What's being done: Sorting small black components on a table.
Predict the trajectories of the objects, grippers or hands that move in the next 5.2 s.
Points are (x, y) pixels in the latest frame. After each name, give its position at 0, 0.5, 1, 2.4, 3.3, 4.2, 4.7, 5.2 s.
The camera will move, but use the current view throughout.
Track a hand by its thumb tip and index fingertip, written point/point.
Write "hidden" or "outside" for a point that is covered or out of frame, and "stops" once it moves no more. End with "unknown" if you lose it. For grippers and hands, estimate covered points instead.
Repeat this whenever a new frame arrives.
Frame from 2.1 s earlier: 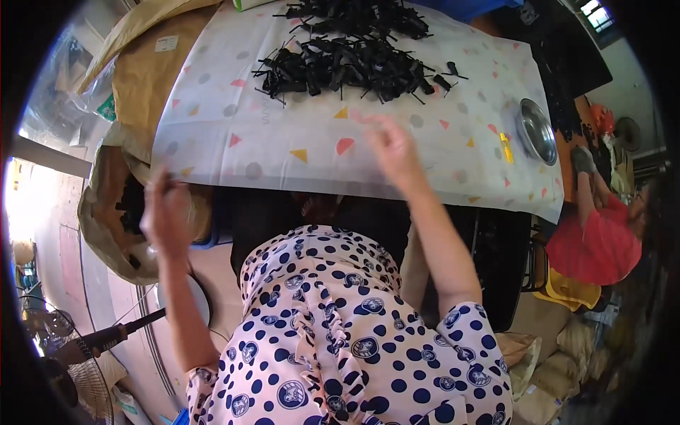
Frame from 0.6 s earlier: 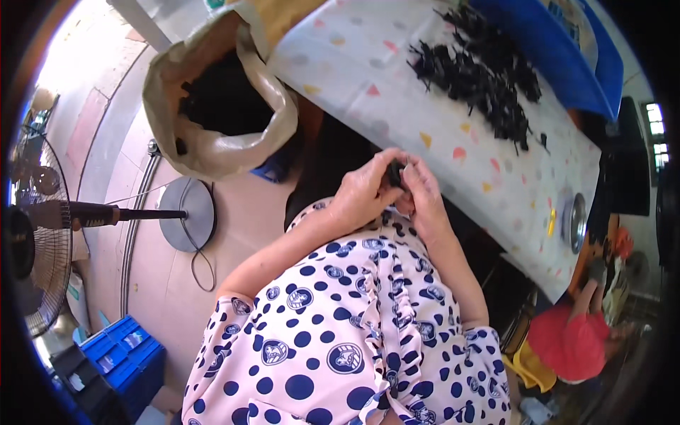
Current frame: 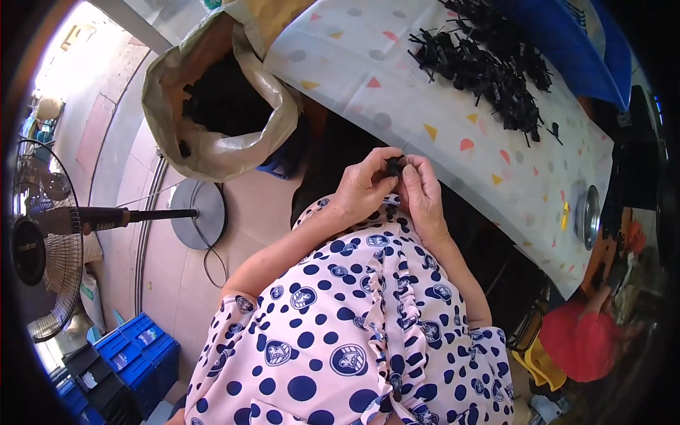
small black plastic component: (394, 167) (383, 171) (380, 165) (397, 173) (382, 165) (375, 158) (391, 173) (397, 178)
left hand: (391, 180)/(398, 154) (385, 181)/(387, 164) (381, 170)/(383, 156) (391, 186)/(395, 167) (383, 177)/(387, 157) (384, 166)/(382, 151) (386, 172)/(399, 154) (398, 190)/(408, 167)
right hand: (408, 167)/(399, 163) (395, 179)/(392, 180) (388, 168)/(389, 171) (398, 176)/(392, 177) (391, 176)/(387, 178) (398, 170)/(390, 172) (416, 172)/(403, 166) (403, 174)/(394, 173)

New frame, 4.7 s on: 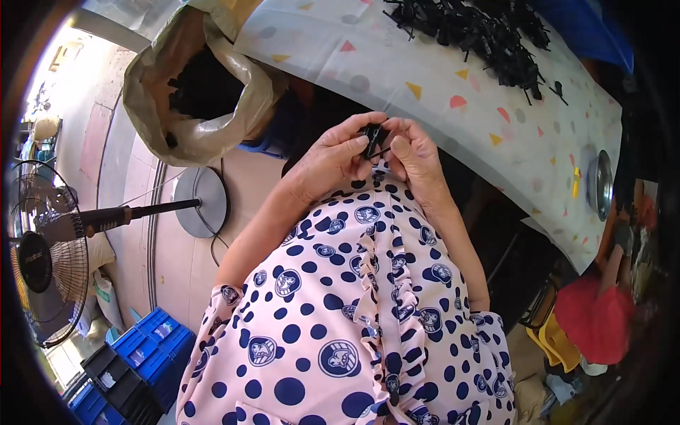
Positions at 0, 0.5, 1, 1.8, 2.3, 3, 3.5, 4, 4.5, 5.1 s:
small black plastic component: (373, 139) (381, 145) (377, 128) (384, 131) (237, 79) hidden hidden hidden hidden hidden
small black plastic component: (559, 88) (559, 88) (559, 88) (559, 88) (559, 88) (559, 100) (430, 98) (383, 105) (378, 119) (381, 130)
left hand: (367, 138)/(382, 118) (382, 157)/(393, 132) (375, 141)/(380, 115) (379, 143)/(388, 118) (237, 93)/(237, 68) (206, 73)/(208, 58) (424, 117)/(422, 91) (385, 123)/(387, 103) (376, 137)/(382, 114) (382, 137)/(390, 116)
right hand: (399, 135)/(387, 130) (387, 139)/(379, 140) (392, 132)/(377, 122) (391, 132)/(379, 119) (461, 113)/(458, 103) (558, 106)/(558, 107) (434, 126)/(436, 124) (408, 140)/(405, 133) (385, 130)/(378, 117) (392, 127)/(381, 116)

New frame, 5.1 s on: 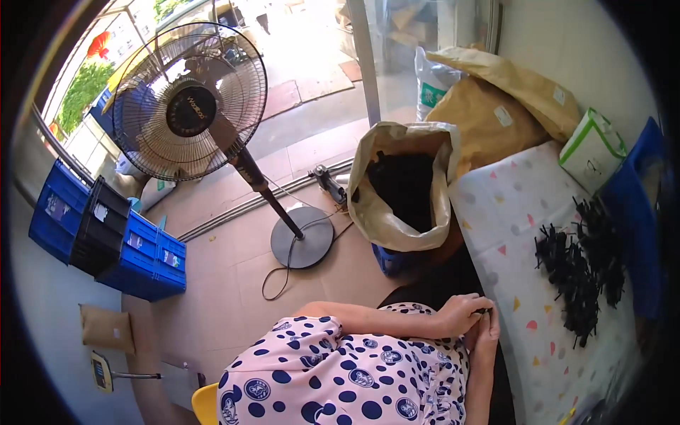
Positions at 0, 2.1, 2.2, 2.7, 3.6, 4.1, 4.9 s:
small black plastic component: hidden hidden hidden hidden (571, 315) (498, 316) (473, 316)
left hand: (477, 314)/(492, 305) (467, 318)/(476, 305) (466, 324)/(473, 312) (463, 329)/(472, 318) (470, 320)/(465, 324) (498, 316)/(501, 313) (470, 326)/(480, 313)
right hand: (486, 312)/(486, 301) (476, 318)/(470, 322) (472, 323)/(466, 326) (471, 327)/(466, 329) (561, 321)/(566, 326) (489, 333)/(492, 334) (477, 325)/(474, 324)

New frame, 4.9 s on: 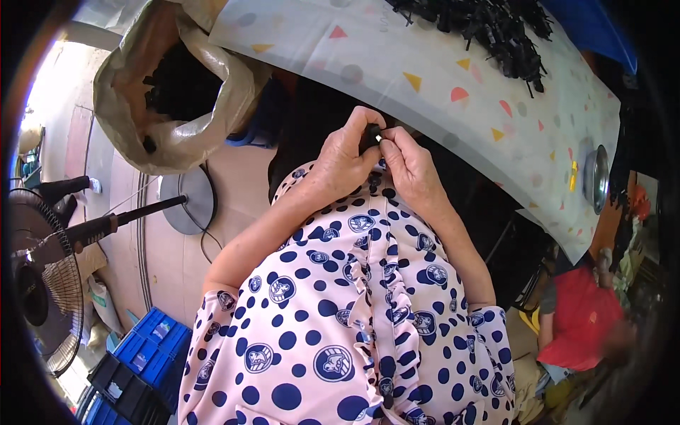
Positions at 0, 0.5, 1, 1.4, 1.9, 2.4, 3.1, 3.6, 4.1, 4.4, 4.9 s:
small black plastic component: (372, 134) (373, 134) (376, 129) (382, 137) (385, 127) (365, 123) hidden hidden hidden hidden hidden
small black plastic component: hidden hidden hidden hidden hidden hidden hidden (462, 47) (417, 91) (401, 112) (396, 118)
left hand: (379, 146)/(378, 124) (377, 143)/(378, 122) (372, 129)/(384, 105) (384, 149)/(398, 129) (380, 137)/(392, 112) (363, 129)/(376, 104) (212, 74)/(208, 50) (415, 82)/(408, 63) (414, 95)/(423, 78) (396, 128)/(406, 100) (383, 127)/(400, 101)
right hand: (385, 142)/(382, 142) (385, 136)/(378, 135) (401, 132)/(392, 130) (390, 135)/(381, 130) (397, 131)/(377, 123) (370, 123)/(360, 111) (432, 33)/(439, 34) (477, 70)/(476, 74) (435, 120)/(422, 118) (410, 122)/(396, 105) (393, 124)/(384, 110)

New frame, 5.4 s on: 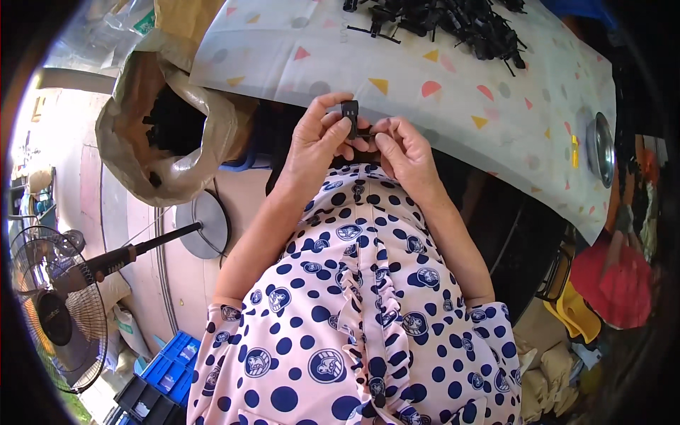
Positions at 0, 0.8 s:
small black plastic component: (351, 117) (366, 140)
left hand: (349, 121)/(352, 97) (368, 156)/(373, 129)
right hand: (379, 134)/(372, 124) (374, 145)/(369, 149)

